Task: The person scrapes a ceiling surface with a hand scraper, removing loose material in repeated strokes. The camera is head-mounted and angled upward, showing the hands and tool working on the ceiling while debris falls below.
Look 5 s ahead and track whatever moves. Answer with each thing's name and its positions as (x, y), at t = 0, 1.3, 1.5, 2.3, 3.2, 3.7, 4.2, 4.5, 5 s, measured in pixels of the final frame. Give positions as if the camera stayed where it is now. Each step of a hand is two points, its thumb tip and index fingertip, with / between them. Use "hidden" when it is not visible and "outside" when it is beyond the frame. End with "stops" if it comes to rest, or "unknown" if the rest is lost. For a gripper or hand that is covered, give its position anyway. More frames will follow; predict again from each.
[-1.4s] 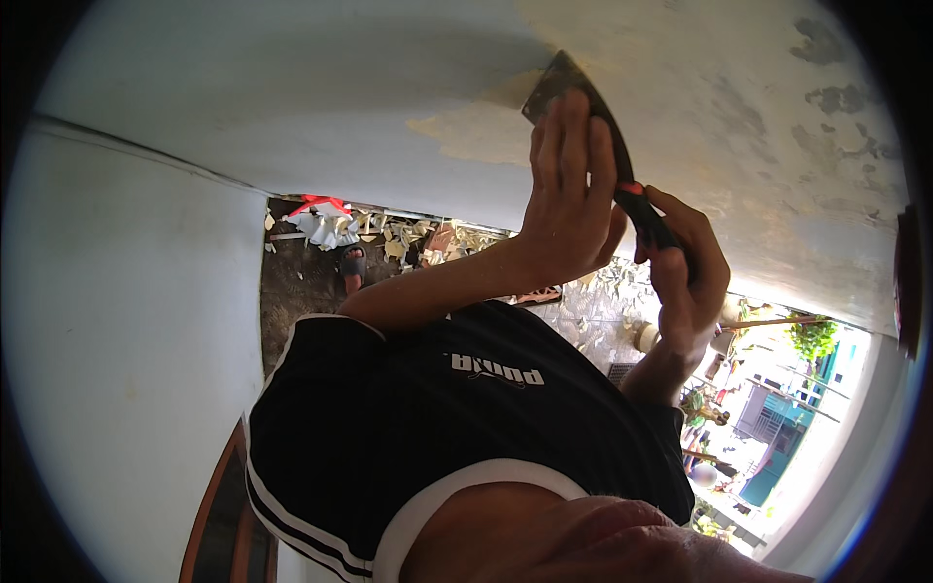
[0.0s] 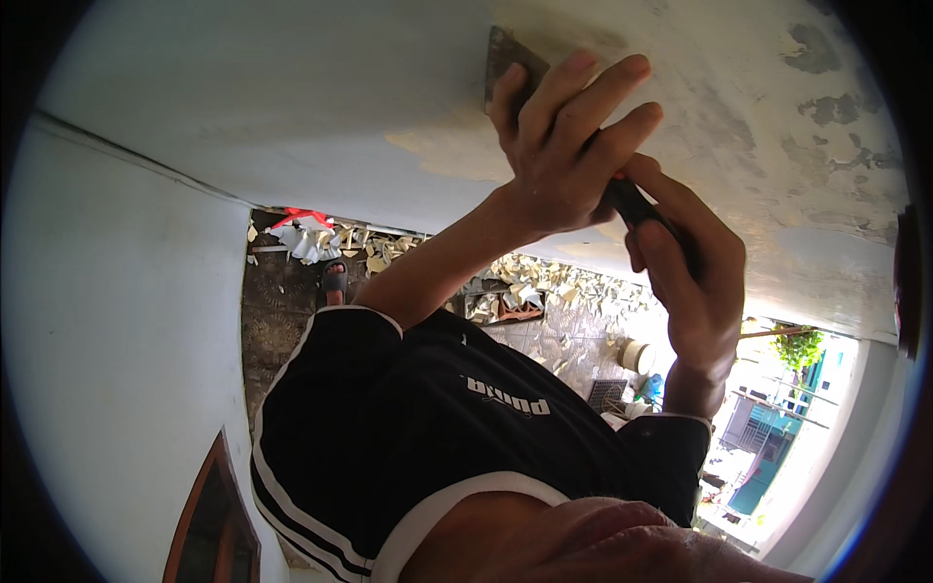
metal scraper with black and red handle: (583, 146) (654, 106) (676, 119) (606, 123) (501, 197) (508, 201) (485, 175) (495, 167) (490, 149)
left hand: (669, 176)/(660, 114) (729, 172)/(733, 156) (737, 192)/(740, 173) (668, 195)/(694, 156) (519, 202)/(525, 165) (532, 199)/(562, 179) (482, 214)/(480, 159) (546, 211)/(484, 141) (529, 180)/(477, 106)
right hand: (642, 230)/(626, 178) (735, 252)/(736, 187) (740, 257)/(736, 188) (658, 247)/(660, 197) (506, 253)/(506, 219) (500, 253)/(459, 253) (493, 210)/(448, 208) (496, 219)/(468, 196) (514, 222)/(503, 171)

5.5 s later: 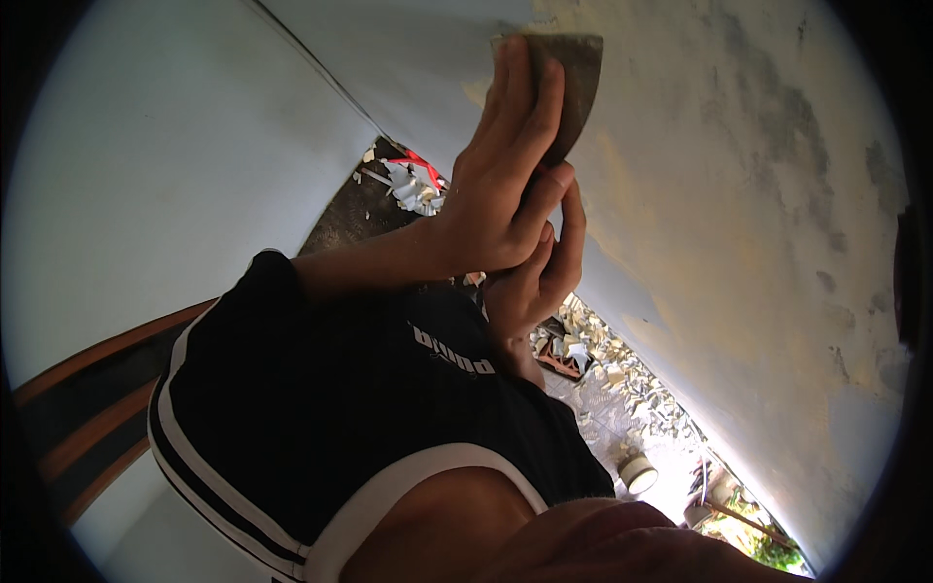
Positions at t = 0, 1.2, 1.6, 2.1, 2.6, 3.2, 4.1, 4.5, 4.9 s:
metal scraper with black and red handle: (561, 128) (549, 97) (584, 135) (615, 131) (633, 78) (654, 96) (608, 114) (551, 35) (651, 65)
left hand: (562, 171)/(560, 68) (556, 141)/(536, 23) (582, 177)/(596, 70) (604, 192)/(671, 85) (639, 180)/(703, 38) (635, 220)/(716, 84) (625, 188)/(581, 24) (565, 88)/outside (661, 161)/outside
right hand: (543, 228)/(558, 180) (547, 188)/(551, 148) (589, 227)/(591, 194) (596, 263)/(606, 221) (607, 238)/(625, 184) (579, 238)/(646, 205) (646, 246)/(656, 200) (608, 149)/(614, 112) (710, 189)/(723, 171)

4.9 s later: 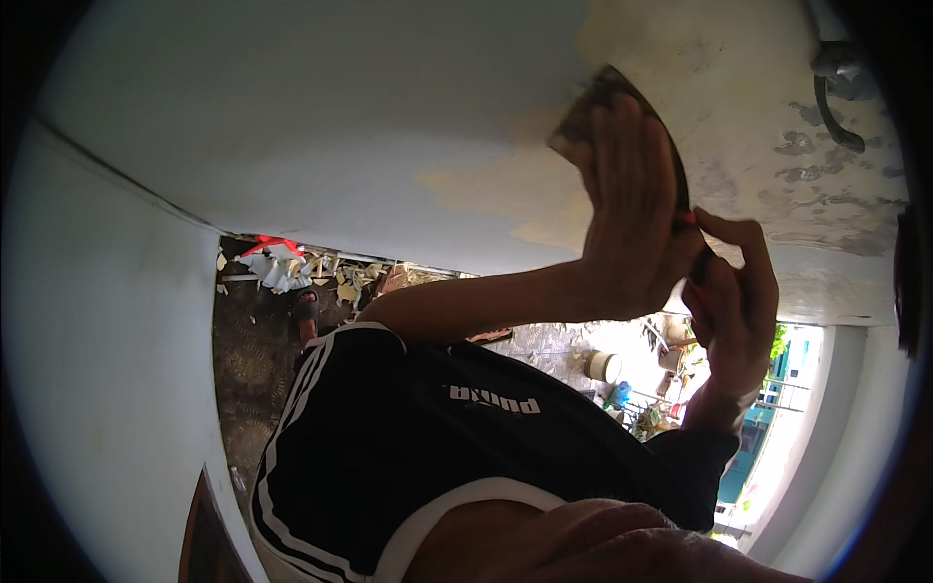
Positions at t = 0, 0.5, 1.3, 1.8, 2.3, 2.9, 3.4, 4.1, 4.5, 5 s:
metal scraper with black and red handle: (663, 172) (665, 154) (691, 127) (635, 144) (580, 216) (552, 207) (524, 189) (504, 196) (485, 182) (486, 193)
left hand: (698, 249)/(650, 124) (685, 229)/(610, 88) (709, 176)/(628, 26) (640, 221)/(620, 104) (598, 279)/(579, 186) (561, 231)/(531, 163) (546, 234)/(515, 161) (518, 226)/(483, 148) (508, 223)/(478, 150) (501, 226)/(473, 148)
right hand: (718, 255)/(698, 220) (718, 240)/(692, 202) (761, 231)/(733, 187) (690, 231)/(666, 191) (607, 280)/(599, 247) (574, 253)/(563, 223) (562, 251)/(551, 222) (534, 250)/(521, 222) (518, 246)/(507, 220) (510, 256)/(501, 228)

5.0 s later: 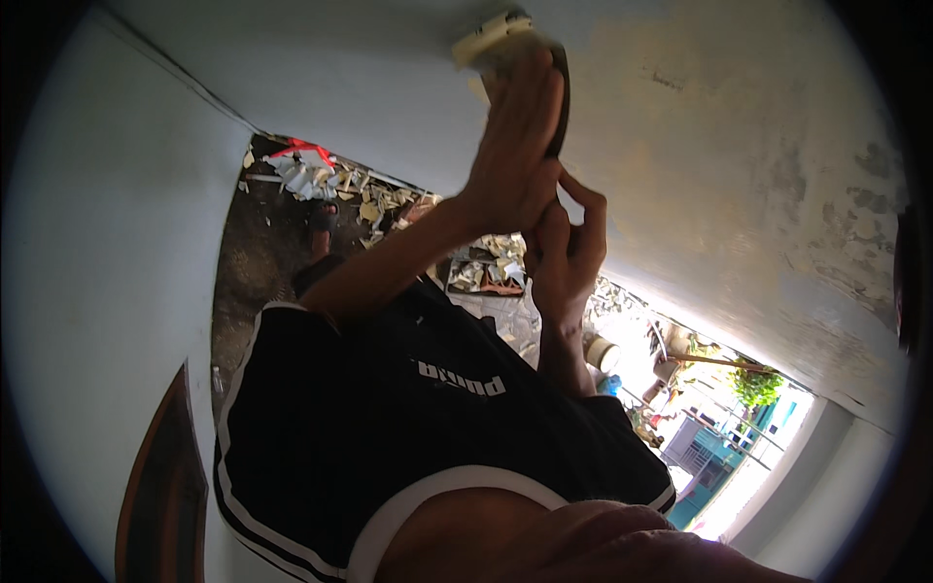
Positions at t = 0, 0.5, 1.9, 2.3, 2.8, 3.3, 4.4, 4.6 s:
metal scraper with black and red handle: (550, 124) (536, 119) (534, 136) (561, 104) (586, 84) (540, 53) (624, 87) (622, 111)
left hand: (559, 160)/(549, 71) (551, 145)/(552, 67) (552, 162)/(579, 110) (587, 147)/(626, 92) (613, 112)/(658, 48) (564, 101)/(614, 45) (643, 136)/(702, 76) (651, 136)/(700, 70)
right hand: (557, 199)/(554, 168) (551, 194)/(546, 166) (552, 204)/(543, 179) (564, 187)/(561, 159) (602, 162)/(585, 129) (556, 156)/(550, 123) (635, 187)/(615, 167) (635, 181)/(618, 164)

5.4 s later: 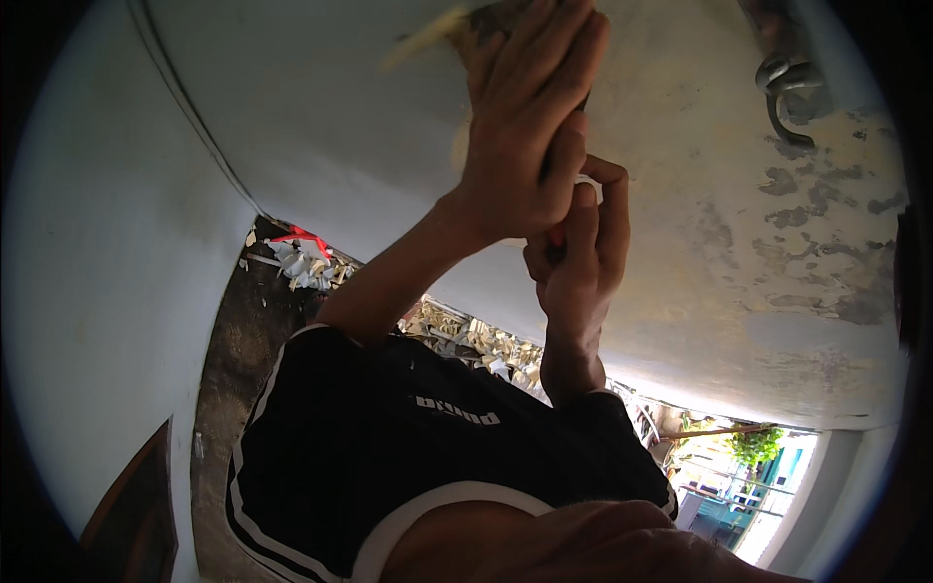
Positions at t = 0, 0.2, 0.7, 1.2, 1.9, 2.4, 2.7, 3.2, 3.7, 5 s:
metal scraper with black and red handle: (547, 95) (529, 161) (586, 118) (569, 58) (556, 190) (547, 139) (541, 155) (508, 169) (551, 103) (493, 169)
left hand: (573, 126)/(597, 41) (555, 185)/(588, 117) (611, 167)/(667, 100) (598, 81)/(645, 6) (579, 224)/(577, 138) (586, 184)/(553, 78) (570, 181)/(541, 80) (531, 211)/(560, 133) (565, 173)/(625, 103) (503, 197)/(552, 131)
right hand: (584, 189)/(558, 172) (558, 239)/(538, 222) (609, 221)/(580, 199) (596, 156)/(563, 137) (577, 263)/(574, 231) (597, 236)/(583, 198) (582, 220)/(570, 187) (515, 239)/(508, 208) (552, 209)/(539, 174) (475, 240)/(495, 202)

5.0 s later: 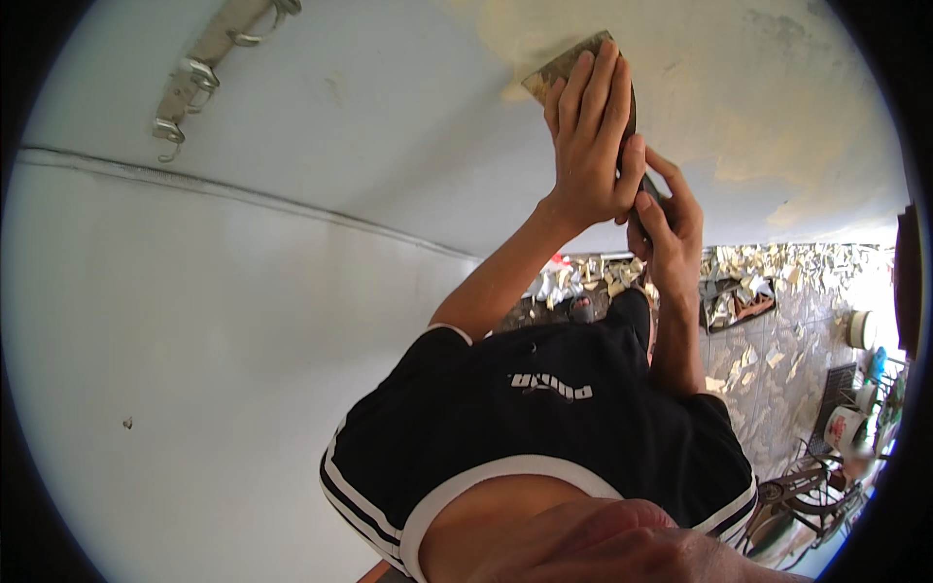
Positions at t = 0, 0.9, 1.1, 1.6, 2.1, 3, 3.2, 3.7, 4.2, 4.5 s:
metal scraper with black and red handle: (609, 124) (607, 110) (612, 98) (602, 90) (618, 88) (570, 76) (564, 68) (632, 41) (636, 39) (624, 39)
left hand: (632, 139)/(616, 64) (669, 110)/(642, 108) (677, 95)/(638, 114) (664, 100)/(640, 115) (671, 96)/(652, 104) (627, 92)/(610, 101) (611, 74)/(595, 85) (692, 56)/(671, 67) (705, 45)/(687, 58) (695, 50)/(670, 57)
right hand: (640, 185)/(635, 145) (658, 179)/(655, 133) (668, 167)/(661, 125) (673, 172)/(665, 140) (681, 160)/(680, 134) (649, 151)/(642, 119) (625, 126)/(618, 101) (707, 108)/(701, 83) (724, 92)/(722, 74) (711, 106)/(712, 83)

